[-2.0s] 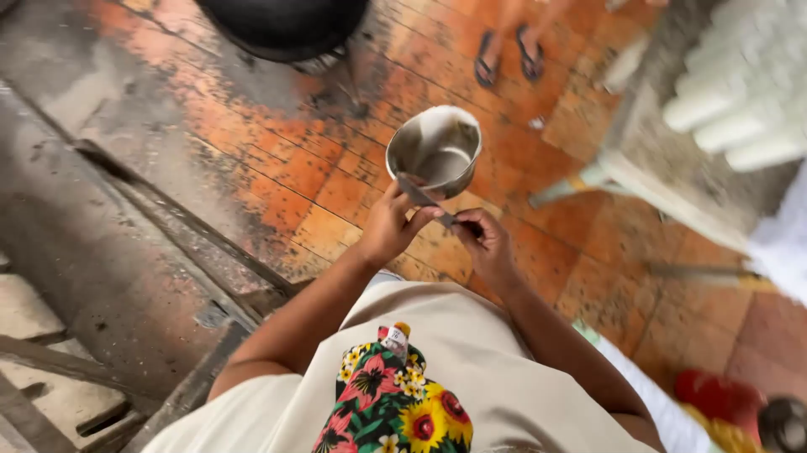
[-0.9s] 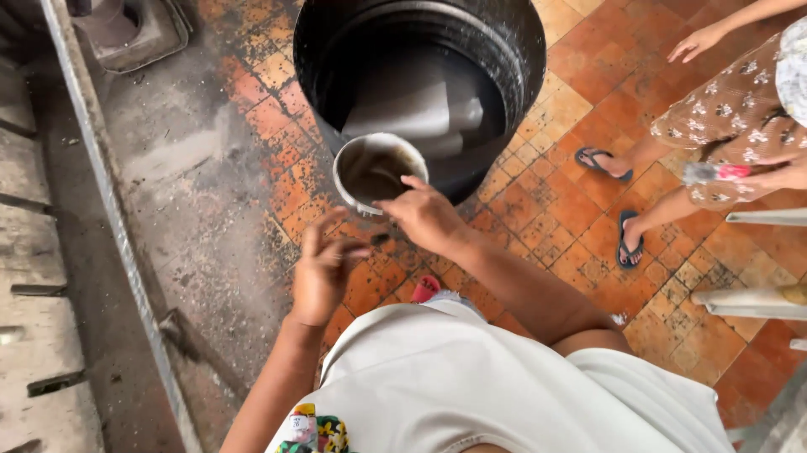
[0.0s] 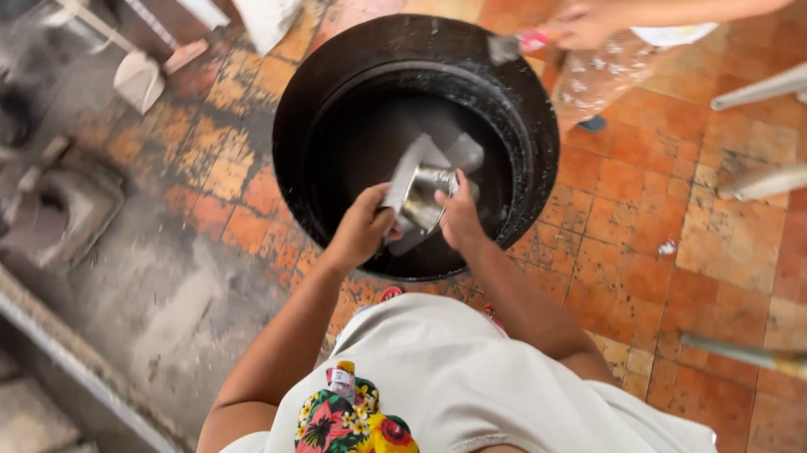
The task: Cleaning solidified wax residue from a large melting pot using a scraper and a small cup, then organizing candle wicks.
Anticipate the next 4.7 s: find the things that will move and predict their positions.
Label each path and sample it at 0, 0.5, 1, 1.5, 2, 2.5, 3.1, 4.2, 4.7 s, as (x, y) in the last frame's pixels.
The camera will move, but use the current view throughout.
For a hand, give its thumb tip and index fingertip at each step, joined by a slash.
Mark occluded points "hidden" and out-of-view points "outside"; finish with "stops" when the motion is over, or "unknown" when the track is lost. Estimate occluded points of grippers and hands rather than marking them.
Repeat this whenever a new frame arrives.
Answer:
small metal cup: (429, 195) (458, 182) (398, 139) (378, 130) (380, 126) (377, 110) (374, 108) (364, 119) (377, 132)
knife with black handle: (396, 191) (395, 132) (364, 164) (339, 132) (344, 110) (339, 121) (318, 129) (327, 117) (321, 123)
left hand: (392, 210)/(397, 188) (376, 165)/(384, 148) (349, 193)/(363, 161) (327, 163)/(334, 136) (326, 156)/(334, 122) (322, 156)/(334, 127) (306, 153)/(314, 137) (310, 141)/(320, 125) (305, 151)/(312, 137)
right hand: (435, 193)/(458, 170) (484, 174)/(499, 169) (423, 116)/(419, 126) (400, 102)/(399, 119) (397, 98)/(400, 109) (401, 84)/(400, 98) (404, 84)/(398, 93) (369, 133)/(385, 122) (382, 146)/(389, 124)

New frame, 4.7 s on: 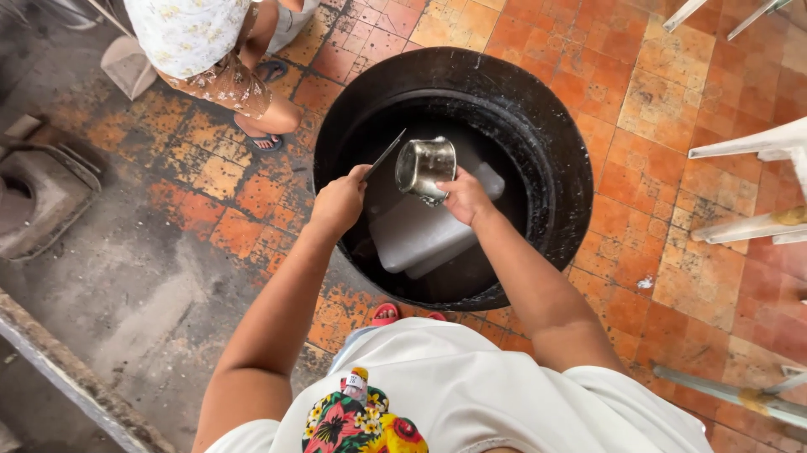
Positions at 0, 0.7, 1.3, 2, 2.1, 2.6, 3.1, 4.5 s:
small metal cup: (426, 169) (420, 159) (416, 159) (421, 158) (422, 158) (415, 162) (415, 164) (408, 164)
left hand: (363, 185)/(369, 170) (355, 176)/(366, 162) (355, 170)/(367, 157) (354, 172)/(367, 157) (355, 181)/(371, 167) (352, 171)/(365, 157) (351, 175)/(365, 161) (354, 162)/(367, 150)
right hand: (430, 183)/(439, 162) (422, 165)/(432, 175) (418, 165)/(428, 175) (429, 158)/(438, 168) (428, 156)/(437, 166) (419, 159)/(430, 168) (419, 168)/(431, 177) (419, 172)/(430, 173)

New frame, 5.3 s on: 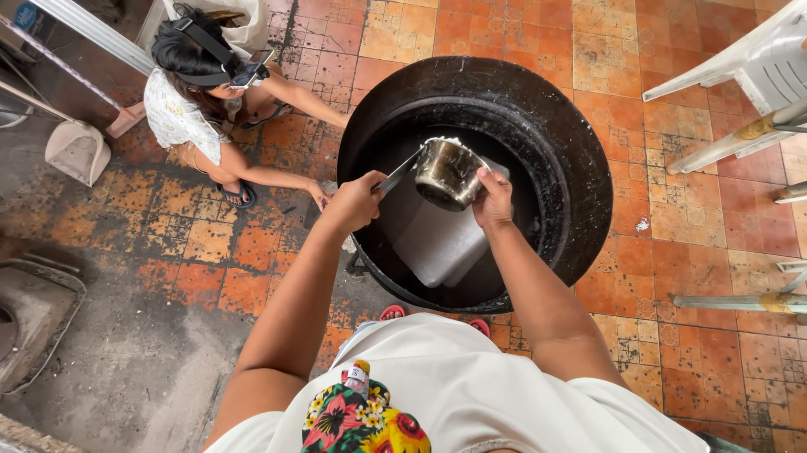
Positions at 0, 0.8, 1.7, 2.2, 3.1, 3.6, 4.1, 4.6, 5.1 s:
small metal cup: (449, 174) (461, 158) (436, 178) (441, 171) (458, 158) (447, 164) (457, 173) (454, 170) (438, 160)
knife with black handle: (396, 174) (390, 168) (418, 165) (410, 154) (431, 188) (447, 198) (404, 171) (400, 164) (427, 135)
left hand: (382, 192)/(384, 180) (376, 202)/(381, 178) (402, 193)/(406, 177) (414, 195)/(422, 177) (411, 212)/(421, 191) (411, 218)/(437, 199) (388, 197)/(397, 172) (378, 182)/(387, 168) (390, 144)/(428, 135)
right hand: (476, 166)/(480, 173) (499, 165)/(468, 165) (443, 180)/(451, 180) (429, 194)/(439, 184) (458, 195)/(479, 189) (460, 199)/(472, 190) (459, 204)/(474, 186) (463, 203)/(476, 185) (461, 192)/(465, 172)

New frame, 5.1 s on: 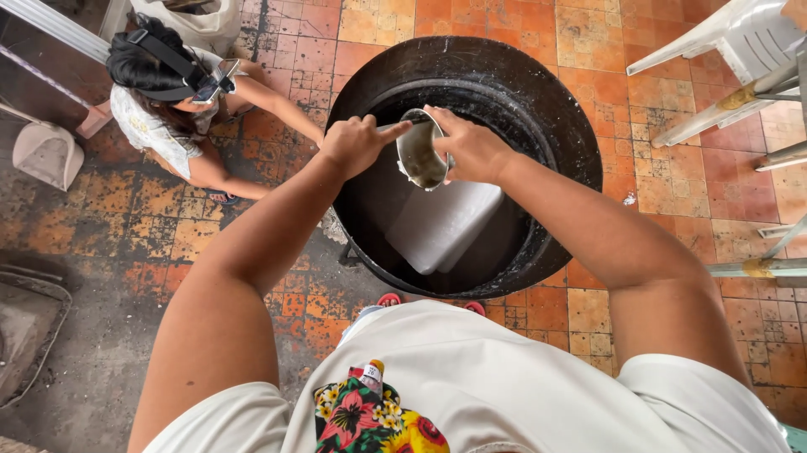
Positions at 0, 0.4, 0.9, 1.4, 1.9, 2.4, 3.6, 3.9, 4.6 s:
small metal cup: (424, 148) (428, 130) (438, 111) (432, 128) (420, 120) (427, 110) (426, 119) (435, 140) (426, 141)
knife with black handle: (411, 123) (418, 152) (391, 145) (400, 105) (383, 100) (382, 124) (377, 133) (408, 138) (407, 121)
left hand: (374, 135)/(412, 123) (386, 159)/(414, 150) (349, 154)/(380, 144) (361, 123)/(397, 108) (342, 118)/(379, 99) (350, 133)/(376, 123) (363, 129)/(377, 151) (370, 166)/(396, 145) (375, 144)/(408, 123)
right hand: (449, 180)/(452, 159) (451, 166)/(459, 143) (461, 144)/(471, 124) (458, 164)/(462, 141) (447, 156)/(451, 134) (452, 143)/(461, 124) (428, 159)/(450, 152) (451, 175)/(461, 155) (451, 178)/(455, 154)

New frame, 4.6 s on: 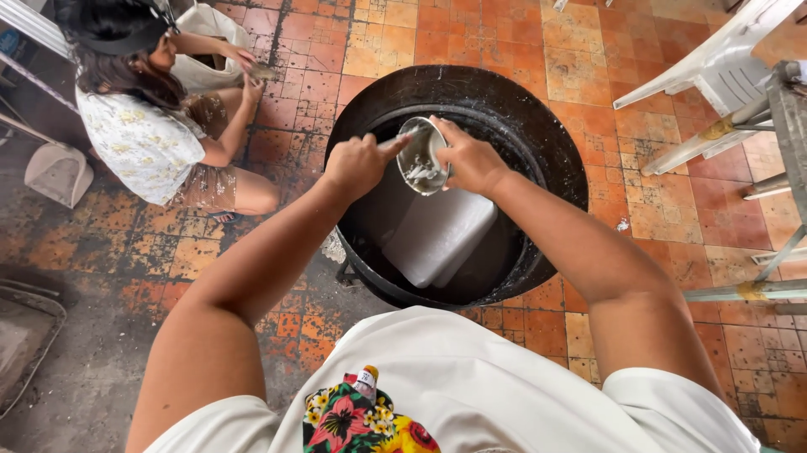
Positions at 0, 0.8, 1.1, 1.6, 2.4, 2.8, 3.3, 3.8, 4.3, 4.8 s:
small metal cup: (424, 155) (423, 157) (423, 146) (418, 156) (422, 160) (422, 157) (423, 167) (418, 175) (432, 165) (437, 175)
knife with black handle: (406, 136) (406, 128) (413, 146) (409, 170) (408, 173) (426, 195) (400, 193) (431, 205) (396, 172) (382, 178)
left hand: (376, 156)/(407, 138) (372, 138)/(404, 131) (387, 168)/(406, 148) (394, 190)/(412, 175) (399, 189)/(417, 179) (406, 217)/(422, 193) (379, 220)/(398, 198) (411, 218)/(430, 199) (390, 207)/(393, 182) (363, 213)/(378, 183)
right hand: (447, 190)/(451, 167) (450, 188)/(452, 166) (449, 176)/(454, 159) (441, 181)/(445, 167) (447, 189)/(449, 173) (441, 182)/(448, 174) (448, 196)/(448, 184) (440, 202)/(444, 191) (441, 198)/(449, 178) (445, 207)/(455, 191)

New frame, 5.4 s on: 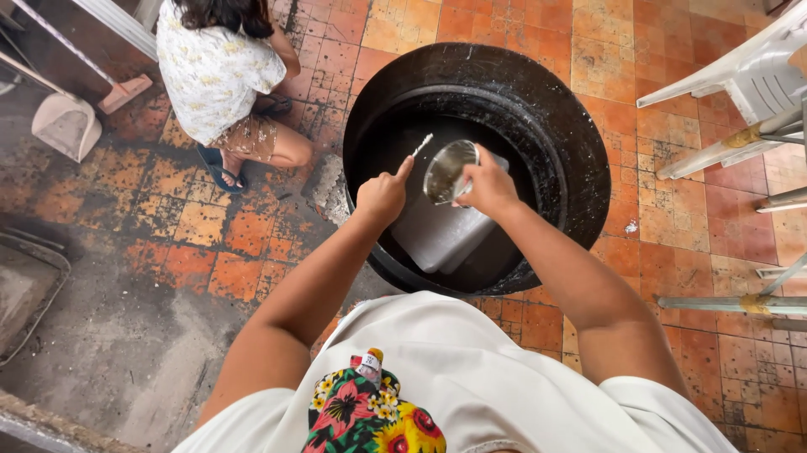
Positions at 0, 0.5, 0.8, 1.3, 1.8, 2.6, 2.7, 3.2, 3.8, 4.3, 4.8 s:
small metal cup: (451, 172) (551, 196) (571, 197) (583, 192) (579, 193) (571, 202) (574, 200) (504, 219) (478, 215) stops
knife with black handle: (416, 151) (407, 166) (429, 182) (511, 160) (480, 192) (450, 171) (446, 168) (425, 154) (412, 135) stops
left hand: (392, 187)/(411, 160) (391, 185)/(393, 180) (406, 193)/(409, 185) (505, 172)/(505, 167) (470, 203)/(473, 197) (457, 204)/(451, 203) (443, 194)/(452, 191) (400, 173)/(418, 170) (393, 150)/(401, 152) stops
right hand: (456, 203)/(467, 186) (528, 226)/(551, 230) (544, 225)/(565, 232) (555, 213)/(572, 224) (552, 216)/(570, 226) (552, 225)/(569, 232) (554, 225)/(570, 229) (484, 241)/(495, 247) (456, 240)/(467, 246) stops

